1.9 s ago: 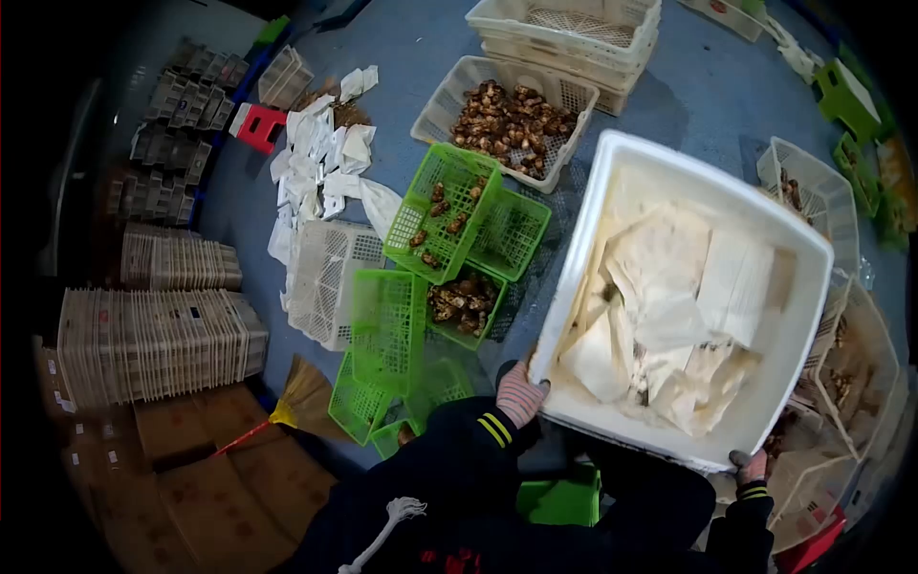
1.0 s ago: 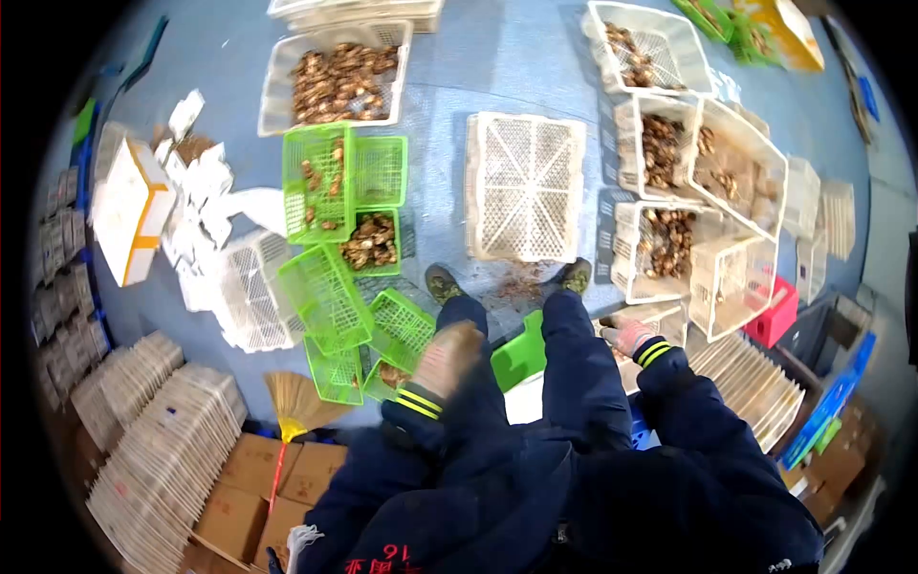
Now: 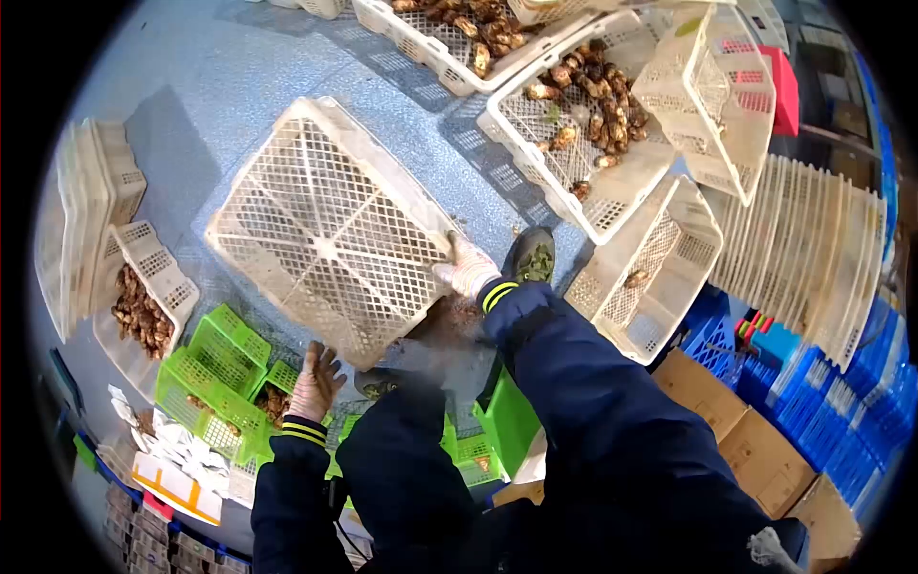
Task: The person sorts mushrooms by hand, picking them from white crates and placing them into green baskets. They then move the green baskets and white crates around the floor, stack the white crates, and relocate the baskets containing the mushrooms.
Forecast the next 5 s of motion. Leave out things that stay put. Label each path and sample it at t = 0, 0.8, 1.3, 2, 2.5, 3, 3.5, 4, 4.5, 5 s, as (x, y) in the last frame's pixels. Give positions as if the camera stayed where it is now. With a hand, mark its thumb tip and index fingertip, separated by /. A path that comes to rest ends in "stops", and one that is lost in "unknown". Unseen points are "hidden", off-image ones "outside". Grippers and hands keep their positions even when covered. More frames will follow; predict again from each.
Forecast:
white crate with red sticker: (333, 237) (309, 204) stops
large brown-capped mushroom: (637, 278) (637, 278) (639, 283) (726, 354) (626, 517) (583, 569) (546, 572) (405, 527) hidden hidden
left hand: (304, 350)/(317, 345) (315, 400)/(342, 399) (532, 305)/(530, 318) (659, 386)/(638, 329) (612, 535)/(622, 504) (575, 573)/(575, 551) outside/(516, 559) (403, 531)/(408, 521) (383, 459)/(384, 438) (352, 499)/(360, 485)
right hand: (430, 269)/(452, 231) (649, 307)/(658, 286) (621, 288)/(628, 283) (766, 350)/(735, 329) (653, 522)/(616, 501) outside/(568, 567) outside/(554, 570) (541, 557)/(527, 568) (659, 367)/(658, 348) (569, 422)/(553, 410)

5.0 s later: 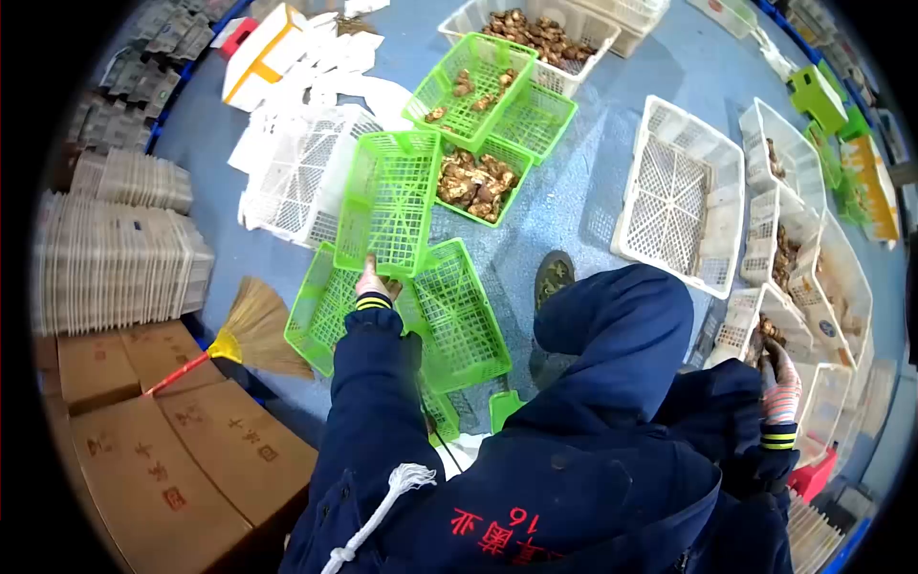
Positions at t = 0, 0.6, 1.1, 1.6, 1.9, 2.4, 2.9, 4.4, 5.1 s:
green plastic basket: (387, 202) (431, 296) (426, 306) (423, 278) (435, 294) (443, 293) (419, 267) stops
green plastic basket: (455, 316) (455, 316) (428, 323) (406, 330) (392, 333) (375, 287) (391, 291) hidden hidden
green plastic basket: (321, 311) (321, 311) (321, 311) (321, 311) (321, 311) (321, 311) (321, 311) (294, 296) (700, 242)
handful of small mushrooms: hidden (337, 347) (337, 347) (337, 347) (337, 347) (337, 347) (337, 347) (282, 335) (624, 112)
left hand: (370, 255)/(378, 270) (431, 382)/(435, 373) (443, 368)/(453, 369) (447, 337)/(464, 335) (477, 350)/(495, 355) (490, 349)/(512, 366) (474, 313)/(501, 329) (340, 317)/(342, 319) (587, 327)/(578, 282)
right hand: (767, 364)/(772, 345) (723, 284)/(722, 265) (696, 290)/(693, 274) (678, 286)/(674, 269) (676, 288)/(671, 271) (657, 272)/(651, 257) (652, 279)/(648, 263) (665, 243)/(660, 220) (803, 283)/(806, 218)

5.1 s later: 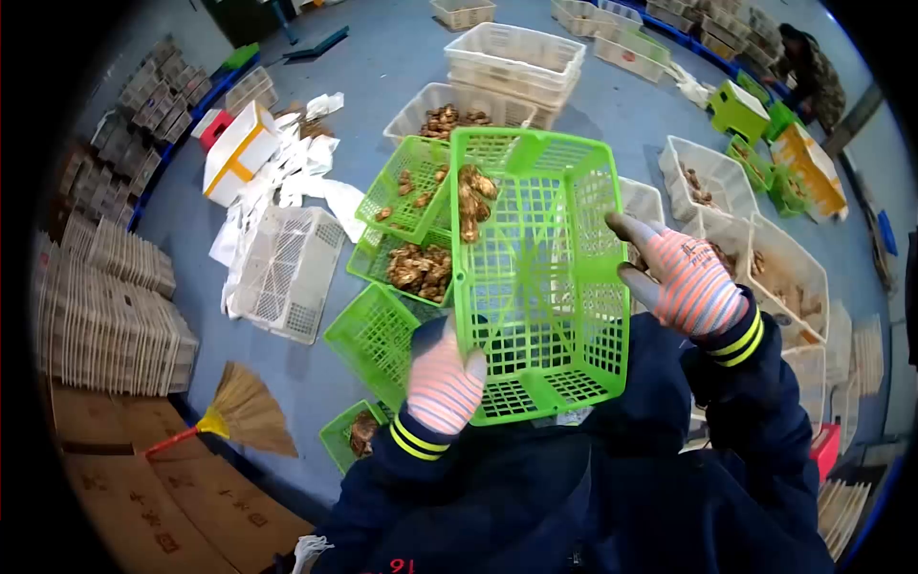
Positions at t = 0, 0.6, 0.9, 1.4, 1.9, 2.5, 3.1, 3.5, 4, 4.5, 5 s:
green plastic basket: (538, 273) (621, 329) (602, 333) (608, 333) (604, 330) (582, 333) (583, 322) (599, 241) (424, 282) (386, 338) (386, 338)
green plastic basket: (353, 436) (353, 436) (353, 436) (353, 436) (353, 436) (353, 436) (353, 436) (353, 436) (353, 436) (366, 455) (355, 440)
handful of small mushrooms: (473, 198) (608, 244) (658, 289) (657, 279) (633, 287) (645, 272) (635, 228) hidden hidden hidden hidden
left hand: (475, 353)/(467, 323) (569, 393)/(565, 351) (558, 391)/(564, 360) (565, 395)/(562, 355) (554, 388)/(555, 353) (541, 379)/(537, 358) (537, 363)/(531, 348) (528, 342)/(503, 298) (394, 393)/(381, 395) (412, 482)/(433, 482) (380, 479)/(391, 481)
right hand: (630, 273)/(621, 223) (610, 258)/(610, 243) (684, 293)/(650, 273) (651, 291)/(644, 274) (645, 292)/(619, 263) (676, 262)/(638, 247) (647, 214)/(634, 201) (671, 309)/(664, 293) (466, 261)/(462, 262) (408, 324)/(412, 300) (578, 284)/(578, 265)

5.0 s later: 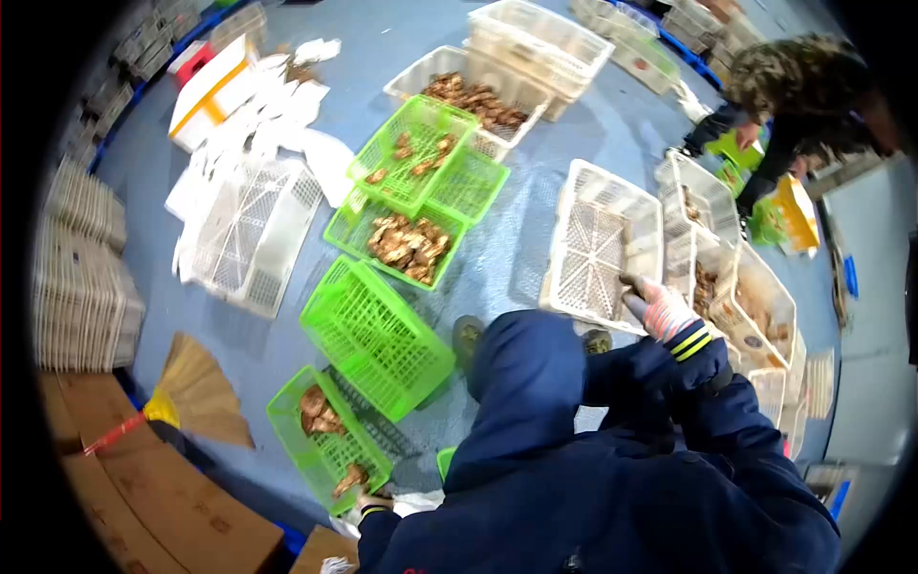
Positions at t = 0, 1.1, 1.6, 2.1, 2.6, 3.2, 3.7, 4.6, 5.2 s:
dirty white crate: (725, 460) (725, 460) (667, 492) (682, 519) (791, 561) hidden outside hidden hidden
green plastic basket: (328, 439) (485, 263) (520, 245) (512, 226) stops
left hand: (355, 481)/(366, 482) (476, 302)/(481, 307) (548, 303)/(543, 313) (638, 297)/(633, 306) (655, 296)/(642, 298) (677, 280)/(659, 279) (723, 331)/(706, 328) (767, 392)/(750, 386) (613, 264)/(587, 244)
right hand: (628, 299)/(625, 279) (685, 478)/(686, 472) (627, 544)/(629, 557) (625, 568)/(626, 567) outside unknown

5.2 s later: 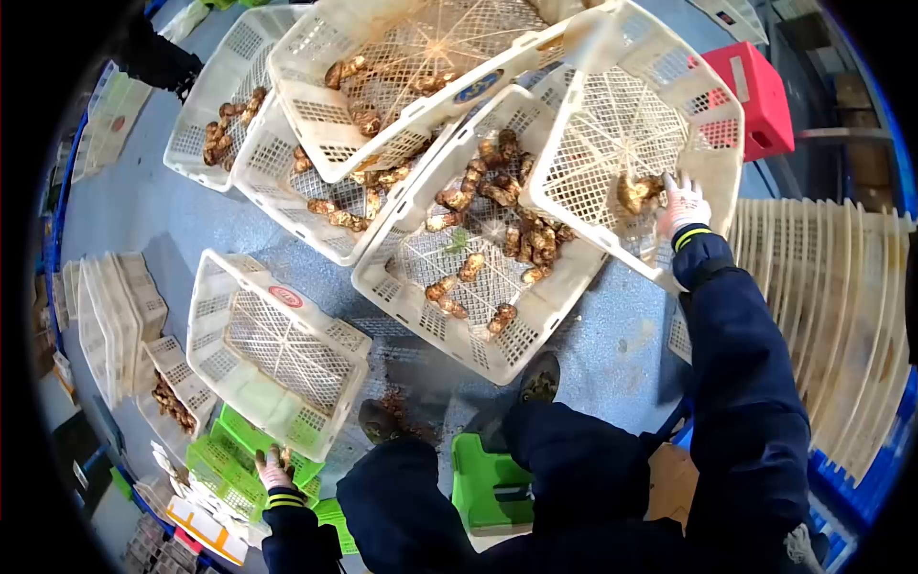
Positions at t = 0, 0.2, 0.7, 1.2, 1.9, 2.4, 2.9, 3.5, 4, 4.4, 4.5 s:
white crate with red sticker: (277, 353) (280, 355) (288, 357) (265, 404) (264, 377) (261, 345) (249, 383) (194, 315) (326, 397) (367, 475) (362, 483)
white perforated crate: (635, 141) (635, 141) (635, 141) (635, 141) (635, 141) (640, 122) (648, 149) hidden hidden hidden hidden
pair of brown mushrooms: (640, 192) (633, 193) (659, 191) (640, 211) (251, 459) (293, 365) (278, 371) (246, 288) (361, 354) (396, 432) (393, 447)
green plastic stool: (491, 484) (491, 484) (491, 484) (491, 484) (491, 484) (491, 484) (491, 484) (491, 484) (491, 484) (478, 500) (473, 506)
left hand: (269, 445)/(257, 446) (288, 435)/(280, 443) (297, 446)/(294, 445) (285, 515)/(300, 510) (310, 570)/(309, 559) (272, 512)/(274, 501) (258, 527)/(283, 527) (218, 538)/(247, 523) outside outside outside
right hand: (660, 210)/(667, 174) (654, 204)/(641, 170) (666, 196)/(669, 187) (641, 229)/(637, 217) (300, 485)/(301, 475) (683, 278)/(710, 223) (736, 251)/(732, 248) unknown

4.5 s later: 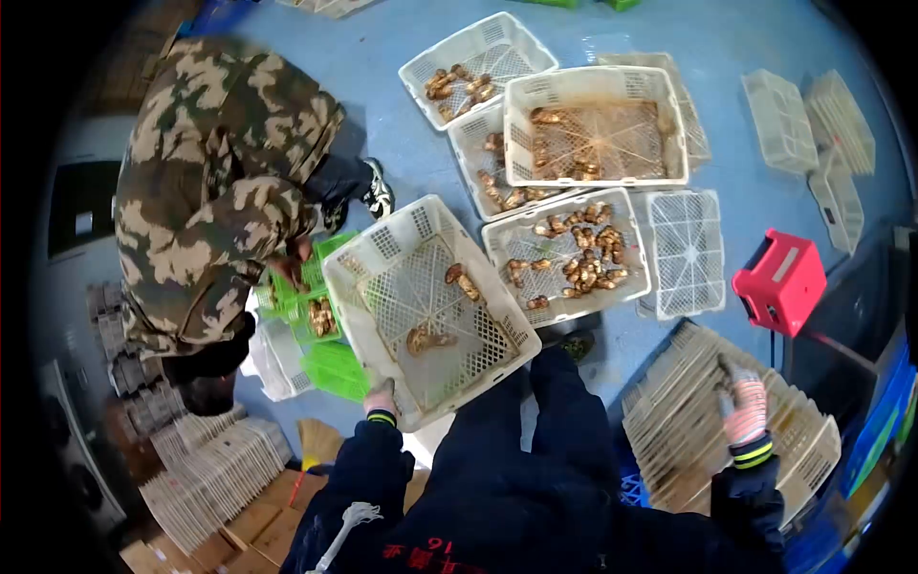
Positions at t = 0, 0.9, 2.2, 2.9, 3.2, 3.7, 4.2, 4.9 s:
white crate with red sticker: (430, 310) (430, 287) (419, 251) stops
stained white crate with blue sticker: (595, 126) (595, 126) (624, 213) (582, 264) (485, 277) (417, 339) (408, 345) (414, 329)
pair of brown mushrooms: (443, 313) (466, 251) (405, 253) stops
green plastic stool: (452, 397) (424, 402) (434, 409) stops
left hand: (400, 390)/(383, 386) (410, 385)/(401, 375) (493, 341)/(475, 314) (500, 370)/(497, 351) (433, 392)/(441, 394) (428, 441)/(423, 432) (456, 411)/(463, 412) (437, 410)/(447, 421)
right hand: (722, 398)/(725, 361) (484, 334)/(493, 320) (707, 268)/(705, 262) (666, 319)/(665, 303) (578, 350)/(580, 334) (503, 354)/(508, 347) (466, 307)/(457, 295) (725, 263)/(746, 260)

